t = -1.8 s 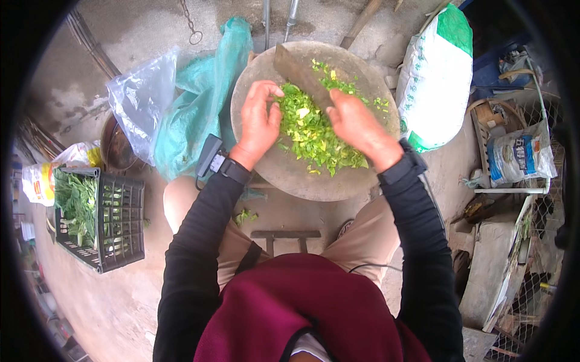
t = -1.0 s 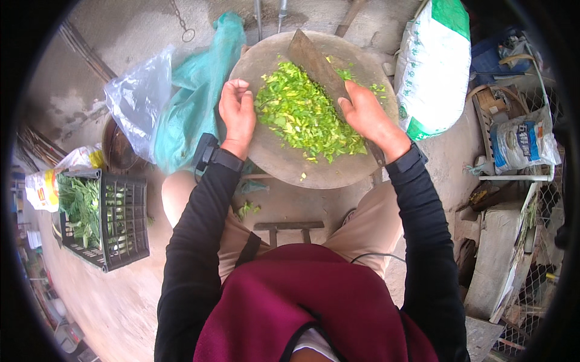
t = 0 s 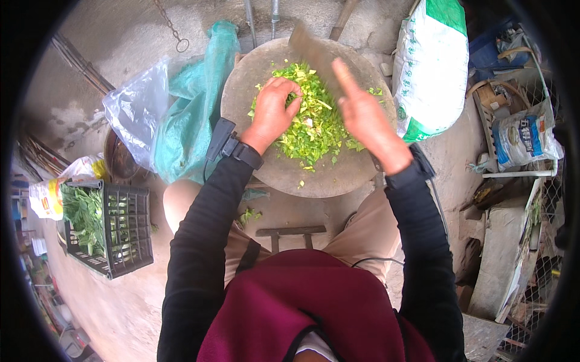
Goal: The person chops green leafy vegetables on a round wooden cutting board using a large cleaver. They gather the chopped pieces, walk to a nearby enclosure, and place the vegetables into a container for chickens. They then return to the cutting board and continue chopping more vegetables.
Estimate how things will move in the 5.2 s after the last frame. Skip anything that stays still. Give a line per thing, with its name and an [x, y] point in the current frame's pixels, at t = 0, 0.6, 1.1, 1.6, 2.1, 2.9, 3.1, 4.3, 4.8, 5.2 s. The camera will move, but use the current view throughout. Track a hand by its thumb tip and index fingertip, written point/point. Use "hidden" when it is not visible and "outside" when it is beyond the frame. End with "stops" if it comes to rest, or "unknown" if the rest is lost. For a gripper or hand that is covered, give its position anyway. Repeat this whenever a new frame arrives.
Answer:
large cleaver: [317, 59] [291, 73] [303, 60] [315, 68] [285, 79] [356, 70] [335, 71] [382, 107] [379, 130] [339, 159]
left hand: [297, 100]/[296, 93] [260, 118]/[265, 104] [253, 120]/[253, 109] [268, 112]/[268, 88] [248, 116]/[242, 96] [259, 115]/[254, 94] [255, 116]/[253, 95] [308, 139]/[281, 86] [316, 144]/[270, 90] [345, 143]/[321, 112]
right hand: [348, 101]/[344, 62] [325, 111]/[308, 74] [337, 110]/[323, 70] [344, 99]/[334, 62] [327, 108]/[308, 73] [369, 95]/[364, 87] [350, 103]/[349, 94] [395, 126]/[393, 130] [390, 157]/[389, 156] [343, 186]/[348, 191]

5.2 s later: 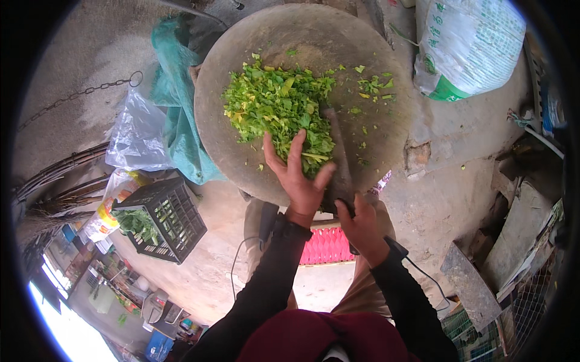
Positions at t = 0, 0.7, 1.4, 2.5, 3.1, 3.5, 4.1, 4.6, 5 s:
large cleaver: [338, 163] [340, 253] hidden hidden hidden hidden hidden outside outside
large pile of chopped greens: [279, 113] [252, 129] hidden hidden hidden hidden hidden hidden hidden
left hand: [334, 164]/[298, 134] [357, 361]/outside unknown
right hand: [337, 203]/[346, 201] [309, 314]/[330, 303] outside unknown

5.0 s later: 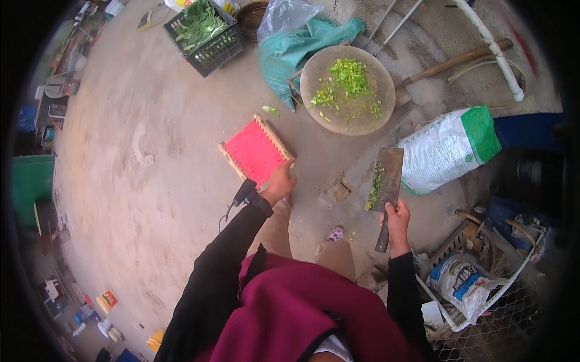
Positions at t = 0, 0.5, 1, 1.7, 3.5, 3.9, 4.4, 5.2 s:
large cleaver: [385, 183] [392, 107] [381, 65] [389, 96] [328, 114] [232, 166] [151, 305] [151, 347]
small pile of chopped greens: [348, 79] [348, 79] [348, 79] [344, 103] [317, 106] [217, 161] [146, 305] [152, 348]
left hand: [293, 178]/[292, 160] [319, 119]/[321, 96] [327, 99]/[322, 79] [330, 88]/[333, 78] [324, 111]/[316, 86] [222, 173]/[191, 160] [150, 308]/[137, 315] [149, 351]/[148, 357]
right hand: [387, 201]/[388, 202] [391, 126]/[394, 123] [387, 86]/[388, 79] [386, 115]/[386, 108] [325, 140]/[328, 143] [252, 202]/[254, 198] [172, 314]/[169, 309] [154, 348]/[154, 346]

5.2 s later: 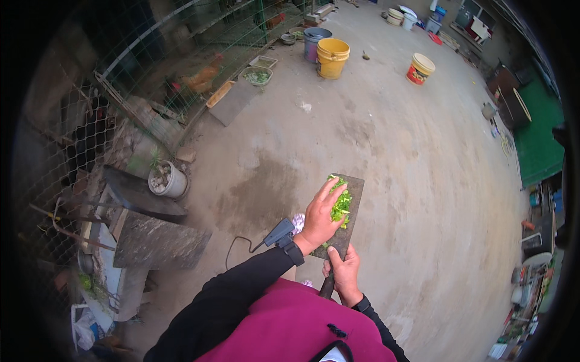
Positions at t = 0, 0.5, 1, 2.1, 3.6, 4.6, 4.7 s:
large cleaver: [343, 219] [331, 103] [293, 52] [262, 45] [262, 76] [264, 82] [264, 83]
small pile of chopped greens: [340, 204] [331, 109] [293, 65] [264, 62] [253, 79] stops
left hand: [344, 212]/[346, 182] [330, 97]/[325, 76] [293, 51]/[287, 41] [262, 49]/[256, 47] [263, 75]/[264, 77] [267, 80]/[268, 81] [267, 80]/[268, 82]
right hand: [331, 246]/[333, 244] [326, 123]/[329, 123] [295, 60]/[296, 61] [264, 46]/[265, 47] [271, 64]/[270, 64] [285, 62]/[285, 63] [286, 62]/[286, 62]

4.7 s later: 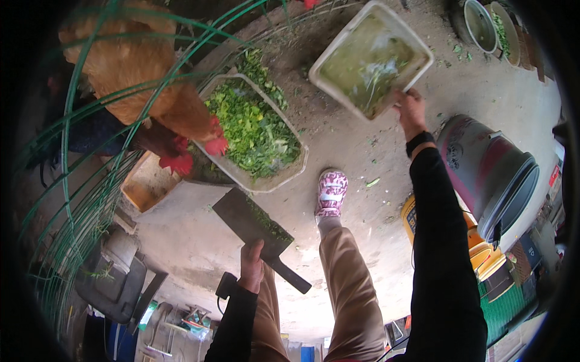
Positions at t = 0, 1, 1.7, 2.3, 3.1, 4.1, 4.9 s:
large cleaver: [255, 226] [253, 230] [253, 230] [249, 229] [219, 264] [260, 360] [225, 334]
small pile of chopped greens: [240, 122] [255, 153] [242, 130] [248, 101] [263, 106] stops
white square water tray: [372, 62] [369, 49] stops
octagonal plastic feed tray: [250, 132] [265, 154] [247, 120] [256, 102] [266, 102] stops
left hand: [260, 241]/[264, 238] [260, 247]/[264, 243] [261, 247]/[260, 237] [255, 245]/[259, 241] [234, 272]/[240, 264] [223, 335]/[223, 333] [282, 338]/[285, 336]
right hand: [395, 88]/[394, 85] [333, 140]/[333, 145] [287, 147]/[285, 150] [293, 126]/[291, 127] [264, 306]/[255, 285] outside [249, 349]/[240, 342]

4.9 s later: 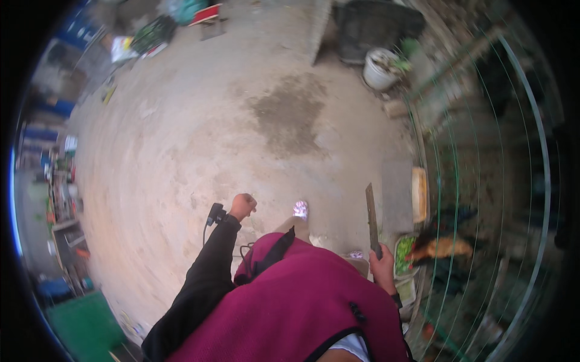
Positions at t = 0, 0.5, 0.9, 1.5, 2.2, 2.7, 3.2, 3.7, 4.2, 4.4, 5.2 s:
large cleaver: [372, 220] [328, 122] [259, 88] [240, 62] [186, 34] [177, 26] [175, 21] [176, 27] stops
left hand: [254, 203]/[255, 206] [225, 195]/[225, 198] [224, 202]/[226, 203] [169, 113]/[171, 114] [145, 113]/[147, 114] [135, 62]/[136, 64] [146, 40]/[146, 38] [165, 34]/[155, 38] [157, 39]/[154, 41] [151, 36]/[150, 36] [162, 38]/[163, 34]
right hand: [371, 251]/[375, 243] [344, 145]/[346, 137] [273, 94]/[276, 90] [249, 65]/[251, 64] [189, 34]/[191, 35] [177, 26]/[178, 26] [174, 22]/[175, 22] [171, 27]/[171, 27] stops

